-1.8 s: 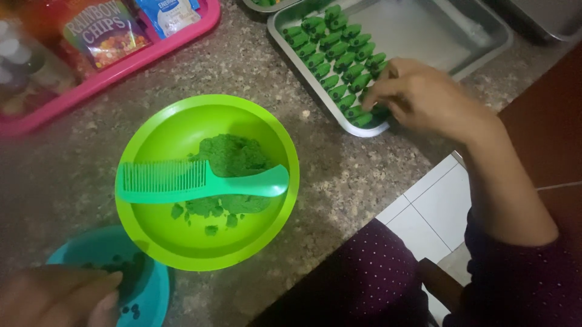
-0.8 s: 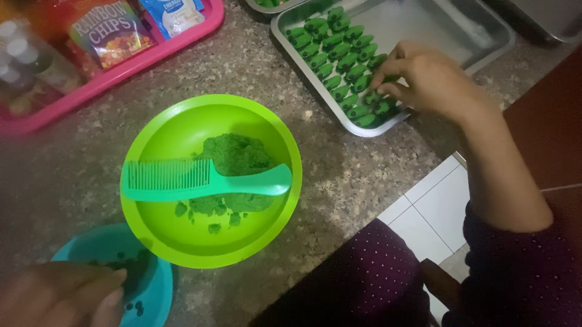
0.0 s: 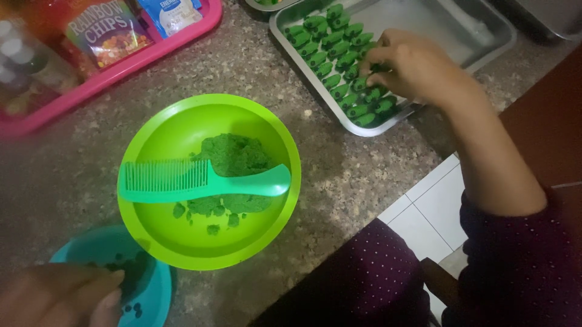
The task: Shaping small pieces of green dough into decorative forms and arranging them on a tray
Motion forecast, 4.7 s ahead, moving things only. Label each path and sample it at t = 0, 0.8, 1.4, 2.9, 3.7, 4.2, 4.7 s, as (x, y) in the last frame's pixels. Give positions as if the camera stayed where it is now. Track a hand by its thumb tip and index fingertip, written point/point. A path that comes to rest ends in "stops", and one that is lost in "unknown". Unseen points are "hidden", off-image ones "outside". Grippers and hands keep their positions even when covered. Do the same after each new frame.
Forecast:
right hand: (369, 86)/(367, 73) (386, 100)/(379, 89) (372, 87)/(366, 81) (347, 53)/(345, 48) (346, 47)/(338, 35) (334, 36)/(329, 34) (326, 19)/(320, 10)

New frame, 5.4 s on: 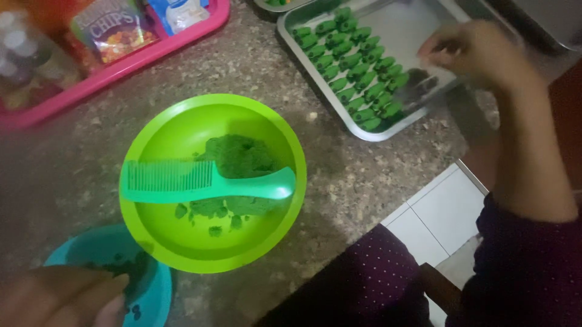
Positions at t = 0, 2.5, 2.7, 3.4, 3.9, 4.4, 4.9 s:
left hand: (122, 306)/(127, 277) (132, 303)/(138, 276) (129, 307)/(137, 275) (131, 304)/(138, 275) (130, 308)/(138, 277) (131, 303)/(137, 275) (131, 300)/(138, 270)

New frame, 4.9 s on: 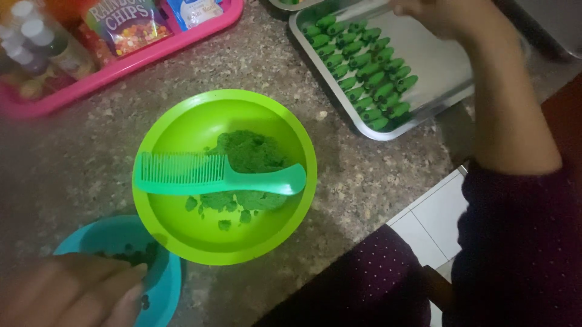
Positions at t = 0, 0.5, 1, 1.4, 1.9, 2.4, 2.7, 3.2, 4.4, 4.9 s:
green caterpillar-shaped dough piece: (406, 84) (407, 85) (418, 95) (419, 98) stops
green caterpillar-shaped dough piece: (399, 73) (399, 73) (399, 73) (399, 73) (399, 73) (399, 75) (400, 78) (410, 89) stops
green caterpillar-shaped dough piece: (385, 55) (385, 55) (385, 55) (385, 55) (385, 55) (385, 55) (385, 55) (385, 55) (385, 56) (400, 67)
left hand: (138, 295)/(145, 265) (134, 299)/(144, 267) (124, 318)/(136, 275) (136, 308)/(143, 276) (137, 303)/(144, 269) (136, 301)/(144, 272) (140, 302)/(144, 275) (138, 301)/(145, 269) (139, 302)/(145, 276) (137, 297)/(146, 270)
right hand: (403, 14)/(408, 8) (412, 87)/(407, 80) (422, 97)/(411, 90) (396, 105)/(394, 95) (422, 103)/(413, 98) (405, 82)/(403, 73) (409, 83)/(405, 75) (418, 82)/(411, 81) (393, 57)/(390, 51) (407, 66)/(401, 62)

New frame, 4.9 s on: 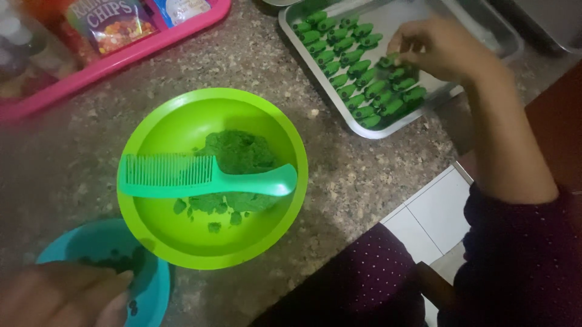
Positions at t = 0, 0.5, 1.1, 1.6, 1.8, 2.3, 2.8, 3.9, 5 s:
green caterpillar-shaped dough piece: (371, 40) (371, 40) (371, 40) (367, 40) (366, 40) (376, 55) stops
green caterpillar-shaped dough piece: (363, 31) (363, 31) (363, 31) (363, 31) (363, 31) (363, 31) (361, 30) (367, 46) (367, 46)
right hand: (396, 60)/(391, 56) (402, 72)/(394, 58) (398, 73)/(386, 61) (376, 44)/(372, 34) (373, 41)/(370, 34) (382, 57)/(378, 55) (364, 29)/(360, 20) (375, 31)/(365, 18) (362, 20)/(353, 20)

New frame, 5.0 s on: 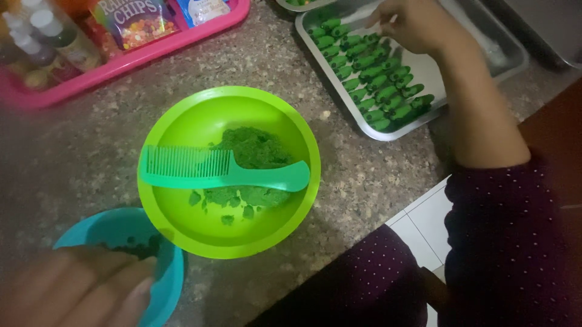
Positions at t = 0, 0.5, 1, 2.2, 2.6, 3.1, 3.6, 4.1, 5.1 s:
small green dough lump: hidden hidden hidden hidden hidden hidden (246, 108) (255, 97) (184, 116)
left hand: (144, 285)/(154, 262) (147, 284)/(154, 259) (146, 283)/(156, 260) (147, 280)/(154, 261) (139, 255)/(143, 250) outside outside/(16, 198) outside/(50, 170) (61, 132)/(117, 85)
right hand: (378, 28)/(370, 27) (377, 29)/(371, 32) (355, 34)/(351, 35) (422, 60)/(420, 61) (434, 79)/(434, 77) (298, 123)/(285, 98) (252, 121)/(256, 113) (254, 101)/(243, 87) (191, 114)/(169, 105)

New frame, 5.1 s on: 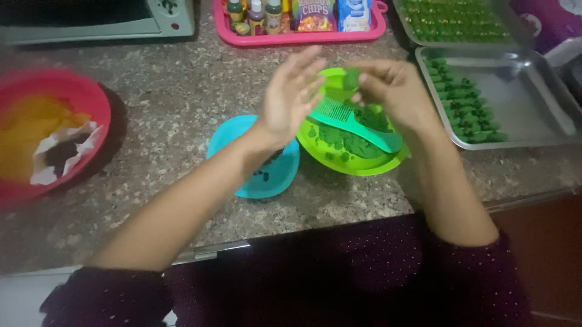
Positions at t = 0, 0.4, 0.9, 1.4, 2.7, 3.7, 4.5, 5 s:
small green dough lump: (351, 79) (354, 87) hidden hidden (329, 72) hidden hidden hidden
left hand: (294, 56)/(320, 46) (323, 62)/(353, 75) (305, 53)/(363, 68) (314, 66)/(354, 65) (305, 40)/(343, 45) (309, 71)/(355, 65) (315, 68)/(353, 64) (332, 75)/(363, 79)
right hand: (358, 79)/(345, 69) (330, 101)/(346, 74) (326, 102)/(326, 97) (345, 109)/(304, 35) (315, 86)/(323, 56) (338, 110)/(322, 27) (357, 80)/(338, 20) (388, 84)/(333, 24)

